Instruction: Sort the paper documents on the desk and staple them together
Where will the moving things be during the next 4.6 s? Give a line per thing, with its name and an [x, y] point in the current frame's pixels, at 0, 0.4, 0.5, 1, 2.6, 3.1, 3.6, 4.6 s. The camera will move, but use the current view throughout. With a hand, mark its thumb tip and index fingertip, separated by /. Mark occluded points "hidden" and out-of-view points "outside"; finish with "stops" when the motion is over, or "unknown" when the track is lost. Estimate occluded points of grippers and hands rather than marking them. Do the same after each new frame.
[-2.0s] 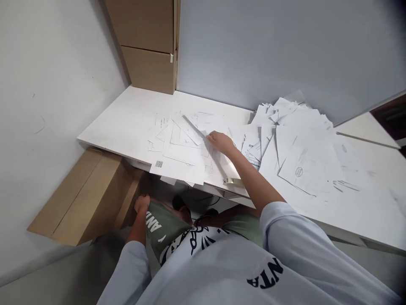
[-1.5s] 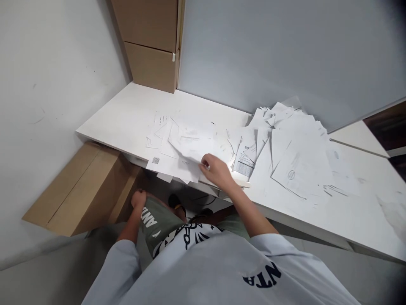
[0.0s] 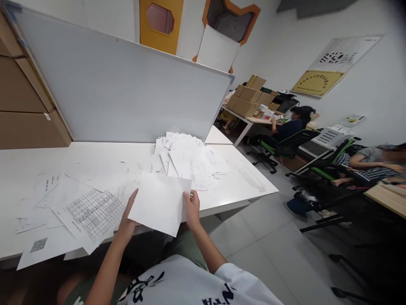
thin stack of white sheets: [159, 203] [167, 208] [167, 208] [164, 227] [159, 235] [153, 239] [160, 240] [192, 236]
left hand: [141, 201]/[139, 190] [150, 204]/[145, 198] [149, 205]/[146, 201] [143, 228]/[144, 223] unknown
right hand: [184, 191]/[186, 195] [193, 194]/[192, 198] [191, 200]/[190, 199] [189, 209]/[185, 198] [179, 214]/[177, 213] [178, 214]/[175, 212] [189, 217]/[186, 206] [209, 224]/[206, 219]

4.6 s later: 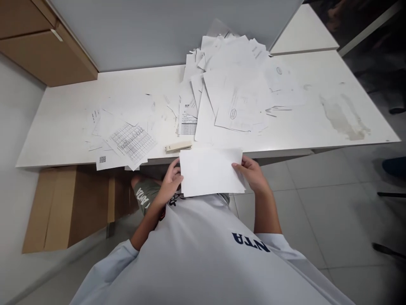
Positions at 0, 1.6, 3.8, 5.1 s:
thin stack of white sheets: [211, 171] [200, 150] [191, 159] [200, 161]
left hand: [184, 175]/[180, 158] [168, 171]/[172, 164] [206, 153]/[213, 149] [220, 130]/[224, 123]
right hand: [233, 163]/[231, 159] [220, 140]/[219, 131] unknown

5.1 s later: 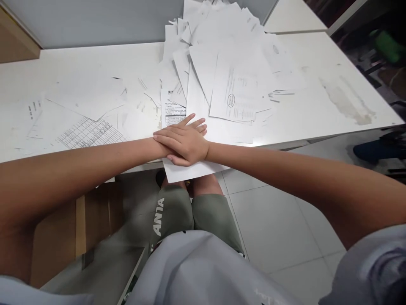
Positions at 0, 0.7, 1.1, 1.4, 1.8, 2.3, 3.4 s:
thin stack of white sheets: [193, 165] [189, 157] [198, 155] [192, 154] [197, 149] [198, 148] [208, 146]
left hand: [215, 123]/[218, 115] [201, 131]/[199, 125] [198, 140]/[207, 124] [197, 145]/[206, 125] [191, 152]/[200, 130] [191, 151]/[201, 132] [192, 154]/[203, 132]
right hand: [163, 157]/[150, 139] [161, 145]/[148, 128] [171, 180]/[166, 149] [210, 165]/[194, 153] [216, 163]/[199, 151] [215, 162]/[201, 149] [223, 163]/[210, 148]

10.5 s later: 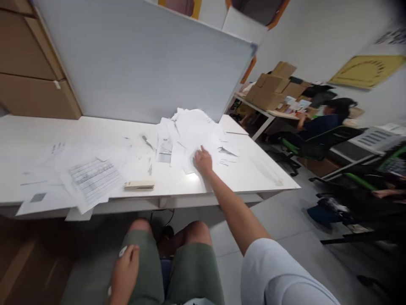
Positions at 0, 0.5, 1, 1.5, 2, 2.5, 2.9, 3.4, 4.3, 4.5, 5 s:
sheet printed with tables: [93, 180] [95, 183] [116, 178] [73, 90] [103, 154] [105, 153] [104, 153] [104, 153] [103, 153] [109, 145] [113, 162]
left hand: [146, 244]/[149, 251] [158, 246]/[158, 252] [159, 246]/[160, 251] [156, 242]/[158, 248] stops
right hand: [197, 154]/[198, 150] [108, 202]/[108, 188] [141, 183]/[132, 183] [122, 147]/[108, 132] [109, 168]/[109, 159] [109, 166]/[108, 159] [109, 164]/[110, 167] [110, 163]/[110, 167] [114, 155]/[112, 158] [124, 146]/[121, 149] [136, 148]/[133, 150]

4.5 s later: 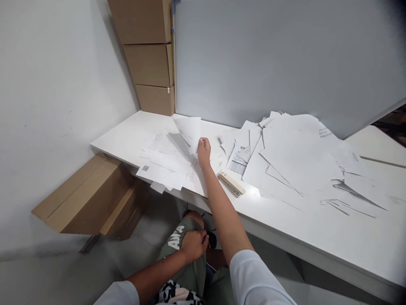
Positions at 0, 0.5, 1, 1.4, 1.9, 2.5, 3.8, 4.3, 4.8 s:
sheet printed with tables: [188, 136] [187, 150] [183, 151] [183, 152] [190, 156] [188, 147] [188, 153] [189, 155] [233, 163]
left hand: [206, 236]/[205, 241] [206, 236]/[206, 241] [207, 236]/[205, 241] [207, 236]/[205, 241] [208, 236]/[206, 241] [208, 236]/[205, 241] [209, 239]/[207, 243] [210, 239]/[209, 243] [204, 227]/[200, 221]
right hand: [202, 140]/[198, 142] [210, 144]/[207, 145] [200, 147]/[203, 145] [204, 147]/[202, 152] [212, 149]/[208, 146] [208, 149]/[211, 142] [172, 161]/[176, 153] [179, 159]/[175, 152] [241, 184]/[251, 173]

